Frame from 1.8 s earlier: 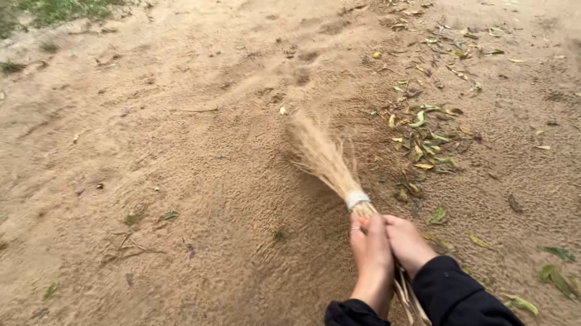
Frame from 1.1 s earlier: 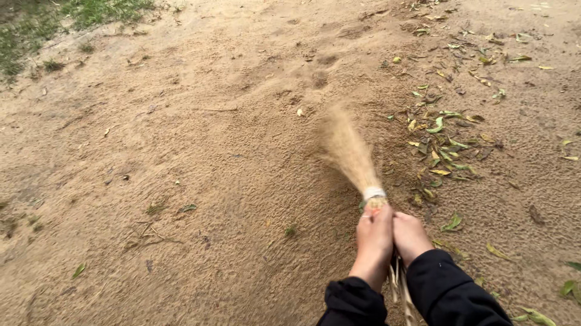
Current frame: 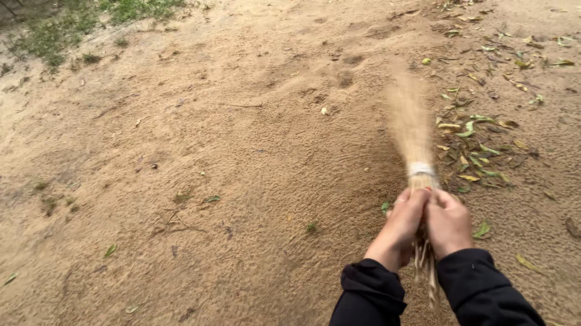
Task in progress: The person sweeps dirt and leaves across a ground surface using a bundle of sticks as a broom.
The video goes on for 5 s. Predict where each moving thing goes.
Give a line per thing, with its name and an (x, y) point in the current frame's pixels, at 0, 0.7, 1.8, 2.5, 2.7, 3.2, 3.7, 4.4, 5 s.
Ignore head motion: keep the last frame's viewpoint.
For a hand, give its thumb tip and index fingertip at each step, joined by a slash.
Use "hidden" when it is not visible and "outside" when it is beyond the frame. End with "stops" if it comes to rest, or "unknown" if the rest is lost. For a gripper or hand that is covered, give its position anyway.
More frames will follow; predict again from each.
bundle of sticks broom with white band: (418, 160) (426, 155) (423, 158) (416, 139) (467, 138) (416, 135) (401, 112) (368, 132) (390, 122)
left hand: (425, 195)/(430, 190) (439, 188)/(430, 175) (453, 178)/(444, 171) (429, 156)/(429, 161) (461, 157)/(456, 163) (435, 147)/(425, 155) (428, 130)/(404, 131) (394, 144)/(386, 153) (407, 134)/(393, 137)
right hand: (422, 198)/(415, 192) (433, 192)/(425, 187) (450, 187)/(442, 183) (421, 159)/(418, 159) (453, 153)/(446, 159) (432, 153)/(425, 156) (428, 141)/(416, 138) (398, 153)/(389, 153) (409, 145)/(402, 142)

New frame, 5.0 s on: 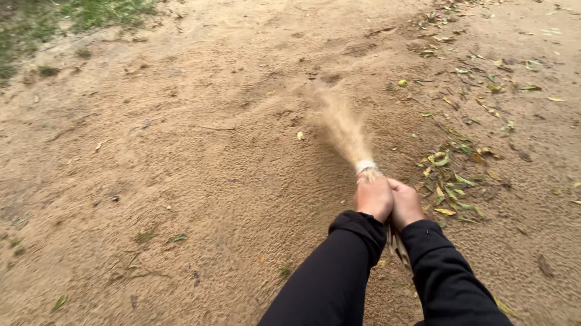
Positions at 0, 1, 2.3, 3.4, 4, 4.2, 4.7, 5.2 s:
bundle of sticks broom with white band: (362, 160) (396, 164) (358, 93) (471, 93) (465, 89) (491, 65) (455, 72) (394, 61)
left hand: (379, 177)/(366, 177) (415, 181)/(401, 183) (392, 88)/(361, 107) (475, 83)/(489, 96) (498, 81)/(511, 95) (514, 49)/(522, 68) (487, 53)/(496, 73) (429, 53)/(405, 61)
right hand: (383, 184)/(376, 180) (419, 189)/(410, 188) (395, 123)/(380, 127) (475, 139)/(469, 147) (482, 119)/(482, 132) (500, 100)/(488, 114) (478, 100)/(469, 111) (420, 80)/(411, 90)

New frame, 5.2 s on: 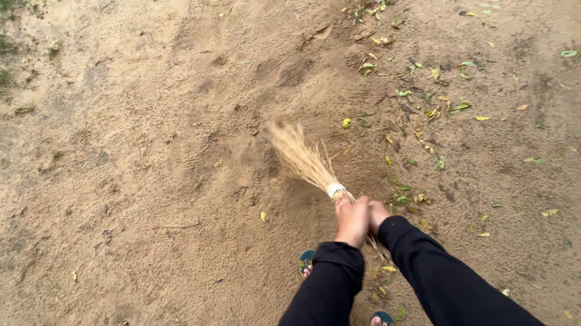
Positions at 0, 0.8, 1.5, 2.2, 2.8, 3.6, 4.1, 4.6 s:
bundle of sticks broom with white band: (331, 185) (333, 165) (328, 137) (351, 96) (393, 85) (359, 61) (373, 51) (328, 51)
left hand: (361, 197)/(341, 192) (349, 179)/(356, 181) (356, 139)/(361, 143) (384, 98)/(371, 108) (394, 97)/(378, 109) (380, 50)/(373, 63) (370, 55)/(361, 68) (345, 40)/(344, 50)
right hand: (357, 203)/(350, 208) (353, 182)/(348, 187) (349, 159)/(346, 160) (374, 122)/(367, 127) (402, 107)/(397, 114) (380, 87)/(373, 90) (378, 68)/(376, 77) (345, 73)/(341, 77)

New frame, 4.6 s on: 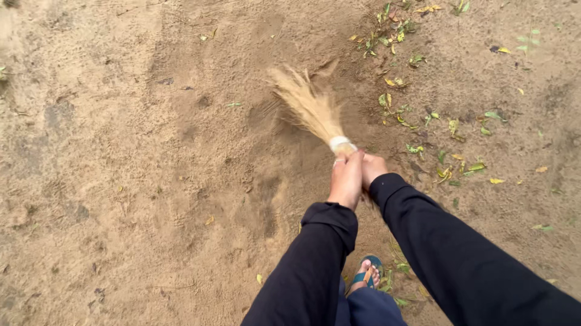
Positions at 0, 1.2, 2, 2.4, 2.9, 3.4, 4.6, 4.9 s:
bundle of sticks broom with white band: (335, 139) (384, 76) (375, 50) (413, 45) (345, 34) outside outside outside
left hand: (358, 153)/(354, 152) (401, 83)/(402, 93) (407, 57)/(397, 62) (413, 57)/(404, 58) (382, 25)/(382, 39) outside/(394, 0) outside outside
right hand: (353, 157)/(348, 158) (397, 113)/(389, 114) (389, 85)/(385, 92) (414, 64)/(409, 72) (371, 58)/(365, 65) (412, 34)/(403, 40) (425, 1)/(419, 11) outside/(404, 3)

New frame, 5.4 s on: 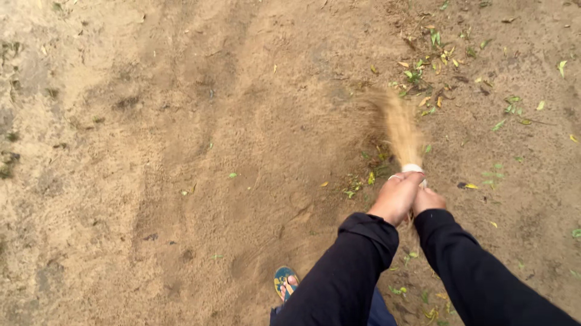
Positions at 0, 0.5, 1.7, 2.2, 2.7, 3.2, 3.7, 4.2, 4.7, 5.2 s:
bundle of sticks broom with white band: (410, 162) (361, 141) (387, 84) (421, 85) (370, 60) (372, 28) (456, 30) (401, 15) outside outside
left hand: (417, 176)/(424, 183) (381, 158)/(385, 164) (400, 89)/(391, 99) (396, 90)/(397, 101) (373, 66)/(361, 79) (403, 23)/(386, 37) outside/(418, 15) outside/(424, 10) outside/(431, 13) outside
right hand: (411, 184)/(410, 194) (378, 162)/(373, 167) (398, 120)/(391, 124) (416, 105)/(411, 112) (380, 91)/(377, 96) (389, 65)/(385, 68) (447, 46)/(440, 57) (407, 57)/(407, 66) (413, 32)/(409, 35) (459, 19)/(453, 27)

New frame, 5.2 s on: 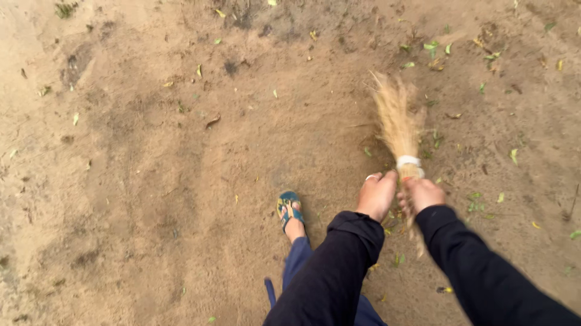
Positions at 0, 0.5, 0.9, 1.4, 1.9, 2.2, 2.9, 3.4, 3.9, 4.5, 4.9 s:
bundle of sticks broom with white band: (406, 155) (386, 135) (364, 126) (422, 130) (361, 86) (439, 85) (432, 65) (377, 48) (418, 16) (428, 3) outside
left hand: (390, 172)/(378, 174) (391, 145)/(374, 148) (384, 130)/(380, 137) (386, 124)/(387, 132) (374, 90)/(379, 101) (417, 66)/(404, 77) (428, 42)/(404, 58) (411, 34)/(388, 48) outside/(411, 6) outside outside
right hand: (412, 182)/(408, 183) (394, 159)/(393, 163) (373, 162)/(370, 160) (412, 145)/(408, 152) (372, 113)/(366, 117) (430, 105)/(426, 108) (430, 81)/(425, 87) (391, 81)/(386, 84) (418, 63)/(409, 69) (419, 45)/(410, 58) (390, 28)/(383, 36)

